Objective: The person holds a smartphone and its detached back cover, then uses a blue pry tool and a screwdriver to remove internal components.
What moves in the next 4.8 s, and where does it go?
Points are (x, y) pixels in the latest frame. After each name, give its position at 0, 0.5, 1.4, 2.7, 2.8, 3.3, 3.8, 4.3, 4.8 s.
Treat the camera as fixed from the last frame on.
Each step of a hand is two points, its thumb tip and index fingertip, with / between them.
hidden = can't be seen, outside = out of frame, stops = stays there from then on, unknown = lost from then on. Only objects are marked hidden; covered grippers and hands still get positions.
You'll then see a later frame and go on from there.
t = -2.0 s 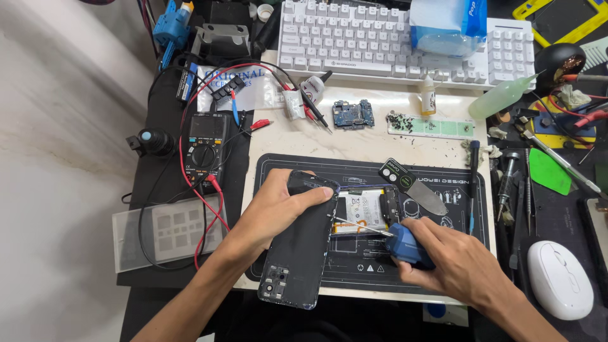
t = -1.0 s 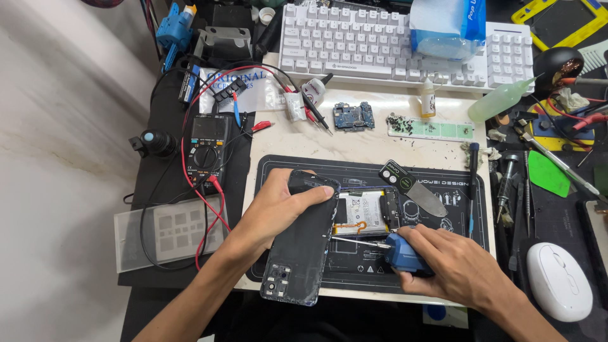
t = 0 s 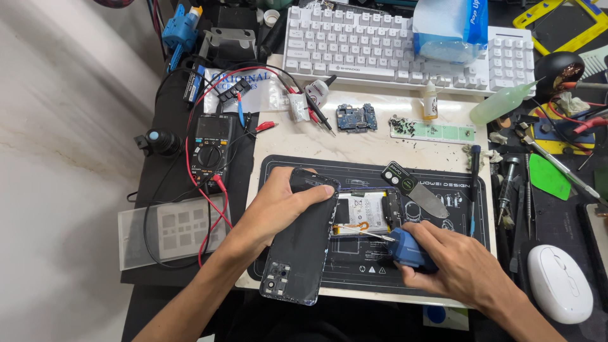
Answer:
black phone back cover: (300, 237) (296, 235) (297, 234) (311, 200) (313, 201) (310, 195) (317, 201) stops
blue tool with thin metal shaft: (408, 248) (408, 247) (405, 248) (427, 239) (428, 239) (420, 242) (414, 244) stops
left hand: (329, 191)/(329, 187) (326, 187)/(323, 186) (328, 186)/(326, 183) (315, 173)/(323, 162) (315, 163)/(327, 155) (321, 190)/(327, 170) (329, 199)/(337, 174) (333, 200)/(340, 182) (332, 201)/(340, 183)
right hand: (401, 269)/(404, 225) (401, 268)/(405, 227) (401, 269)/(403, 224) (411, 257)/(412, 218) (411, 256)/(412, 214) (404, 259)/(415, 224) (401, 261)/(415, 220) (403, 263)/(415, 223) (402, 264)/(414, 225)

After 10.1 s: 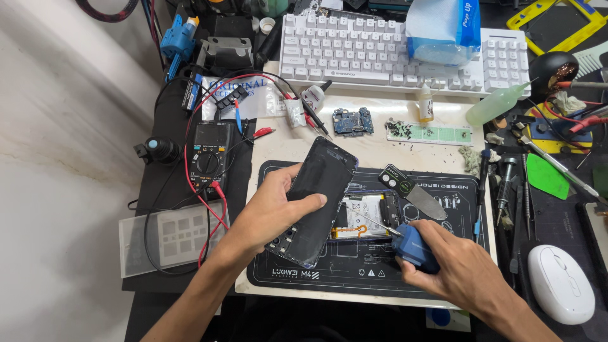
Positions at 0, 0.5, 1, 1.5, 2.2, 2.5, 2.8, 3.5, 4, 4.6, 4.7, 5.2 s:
right hand: (400, 265)/(413, 224) (400, 265)/(414, 224) (400, 266)/(412, 226) (404, 267)/(412, 225) (400, 270)/(409, 232) stops

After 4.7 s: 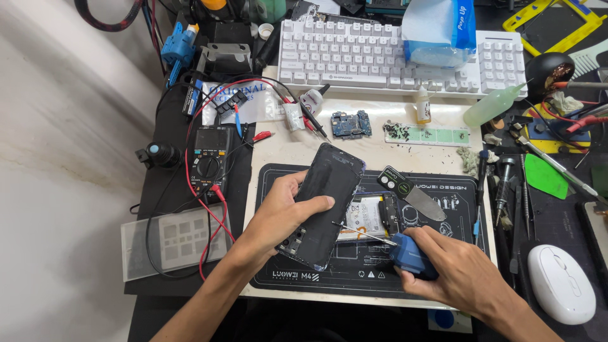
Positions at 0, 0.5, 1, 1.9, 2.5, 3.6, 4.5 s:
left hand: (333, 200)/(339, 188) (329, 198)/(337, 186) (325, 195)/(332, 180) (324, 192)/(331, 180) (324, 193)/(331, 183) (331, 191)/(337, 183) (329, 189)/(336, 178)

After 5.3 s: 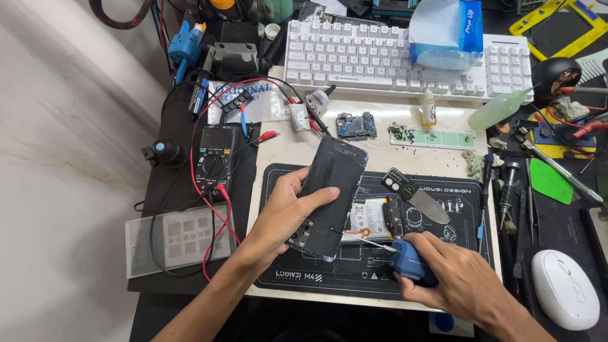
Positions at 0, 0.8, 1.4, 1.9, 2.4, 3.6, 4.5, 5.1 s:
black phone back cover: (327, 199) (326, 197) (325, 196) (324, 195) (324, 196) (321, 190) (318, 189) (308, 177)
blue tool with thin metal shaft: (410, 261) (409, 261) (409, 264) (408, 264) (408, 265) (406, 265) (405, 265) (399, 277)
left hand: (336, 192)/(342, 177) (335, 189)/(341, 174) (334, 188)/(341, 173) (332, 187)/(339, 170) (331, 188)/(338, 172) (328, 181)/(334, 166) (326, 180)/(332, 165) (311, 165)/(315, 152)
right hand: (400, 281)/(405, 239) (400, 281)/(405, 241) (399, 285)/(402, 241) (394, 285)/(401, 243) (398, 285)/(402, 244) (397, 286)/(401, 243) (393, 286)/(400, 245) (393, 297)/(395, 250)

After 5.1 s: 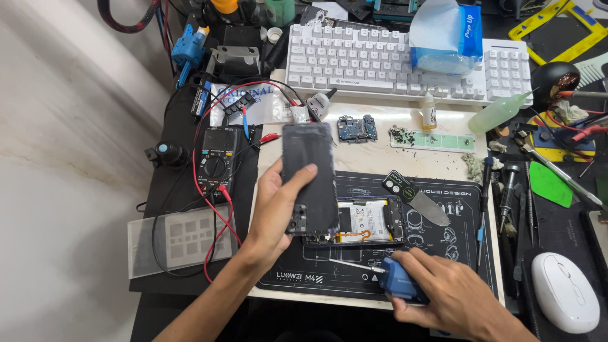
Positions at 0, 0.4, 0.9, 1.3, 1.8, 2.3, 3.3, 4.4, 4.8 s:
black phone back cover: (310, 180) (293, 165) (302, 172) (306, 173) (300, 170) (297, 167) (295, 168) (297, 168) (303, 174)
blue tool with thin metal shaft: (400, 279) (424, 247) (416, 253) (411, 258) (413, 257) (409, 264) (412, 261) (406, 268) (404, 269)
left hand: (312, 167)/(316, 154) (318, 190)/(269, 135) (331, 203)/(277, 145) (330, 205)/(275, 154) (327, 201)/(271, 149) (322, 197)/(268, 148) (324, 198)/(270, 144) (323, 198)/(267, 149) (330, 204)/(283, 154)
right hand: (393, 299)/(395, 252) (404, 260)/(420, 224) (397, 270)/(412, 231) (395, 274)/(407, 236) (396, 272)/(409, 233) (394, 282)/(405, 240) (398, 278)/(410, 236) (397, 286)/(401, 244) (392, 288)/(398, 243)

